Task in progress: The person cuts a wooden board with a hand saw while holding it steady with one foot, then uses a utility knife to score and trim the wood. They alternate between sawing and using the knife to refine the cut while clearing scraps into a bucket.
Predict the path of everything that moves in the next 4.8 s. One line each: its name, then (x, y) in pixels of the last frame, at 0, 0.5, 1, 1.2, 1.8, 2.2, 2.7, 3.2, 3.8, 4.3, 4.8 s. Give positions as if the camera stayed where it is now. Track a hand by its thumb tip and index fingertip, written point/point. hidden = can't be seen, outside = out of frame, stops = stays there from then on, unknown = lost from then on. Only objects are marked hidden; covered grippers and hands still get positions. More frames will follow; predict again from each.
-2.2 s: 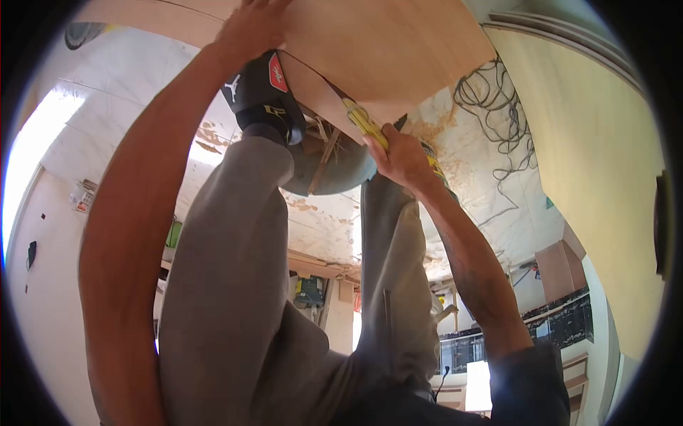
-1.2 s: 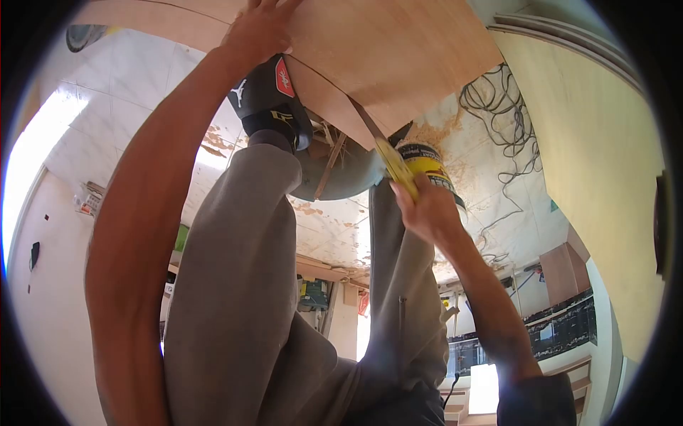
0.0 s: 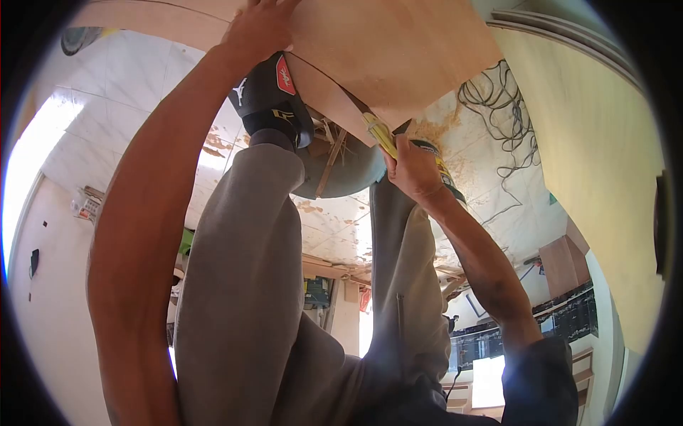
hand saw with yellow handle: (372, 124) (417, 181) (420, 196) (375, 124) (400, 154) (416, 188) (371, 121) (358, 106) (365, 113) (375, 124) (418, 188)
right hand: (388, 153)/(404, 150) (429, 224)/(445, 218) (429, 245)/(444, 240) (392, 163)/(406, 157) (417, 199)/(430, 193) (431, 232)/(445, 225) (385, 156)/(399, 151) (366, 126)/(377, 118) (375, 135)/(386, 130) (395, 158)/(407, 152) (430, 226)/(442, 216)

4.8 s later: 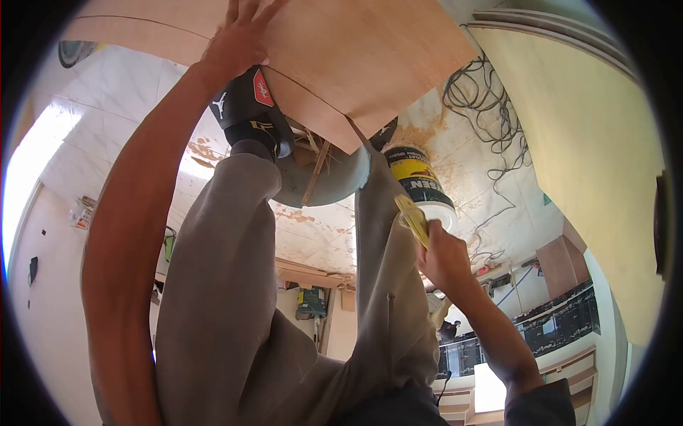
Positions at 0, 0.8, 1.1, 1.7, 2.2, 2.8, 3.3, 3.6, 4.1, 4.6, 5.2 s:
hand saw with yellow handle: (396, 192) (350, 129) (404, 193) (397, 184) (357, 134) (360, 136) (345, 122) (409, 192) (383, 160) (366, 140) (340, 119)
right hand: (410, 229)/(422, 219) (364, 151)/(374, 145) (420, 235)/(430, 225) (410, 225)/(422, 217) (375, 172)/(386, 162) (376, 166)/(387, 158) (361, 148)/(370, 137) (425, 236)/(435, 225) (399, 197)/(410, 187) (380, 165)/(389, 156) (355, 141)/(364, 132)

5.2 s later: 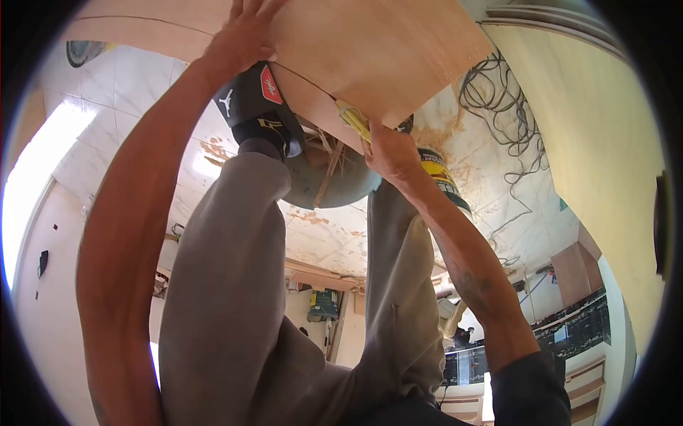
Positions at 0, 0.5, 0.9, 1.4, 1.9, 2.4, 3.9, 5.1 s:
hand saw with yellow handle: (352, 117) (370, 133) (436, 212) (417, 184) (381, 142) (359, 122) (428, 201) (422, 196)
right hand: (368, 141)/(378, 131) (389, 163)/(397, 153) (450, 261)/(461, 250) (436, 228)/(446, 218) (398, 174)/(408, 165) (378, 148)/(387, 139) (442, 244)/(452, 234) (436, 242)/(447, 232)

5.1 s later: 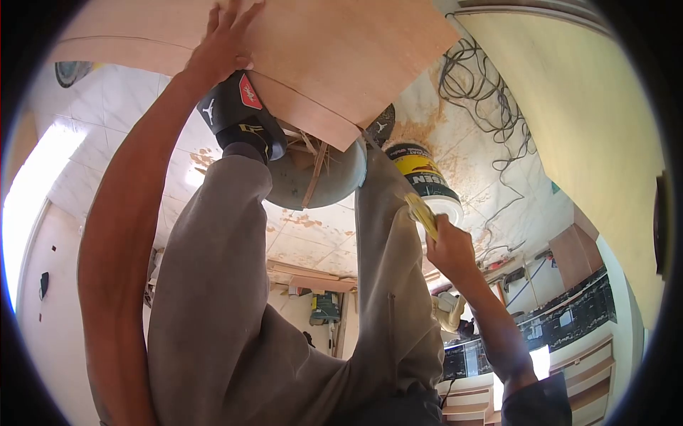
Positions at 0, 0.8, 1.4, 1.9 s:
hand saw with yellow handle: (404, 186) (381, 156) (378, 152) (432, 193)
right hand: (422, 230)/(432, 219) (403, 193)/(411, 184) (403, 188)/(411, 182) (453, 237)/(462, 228)

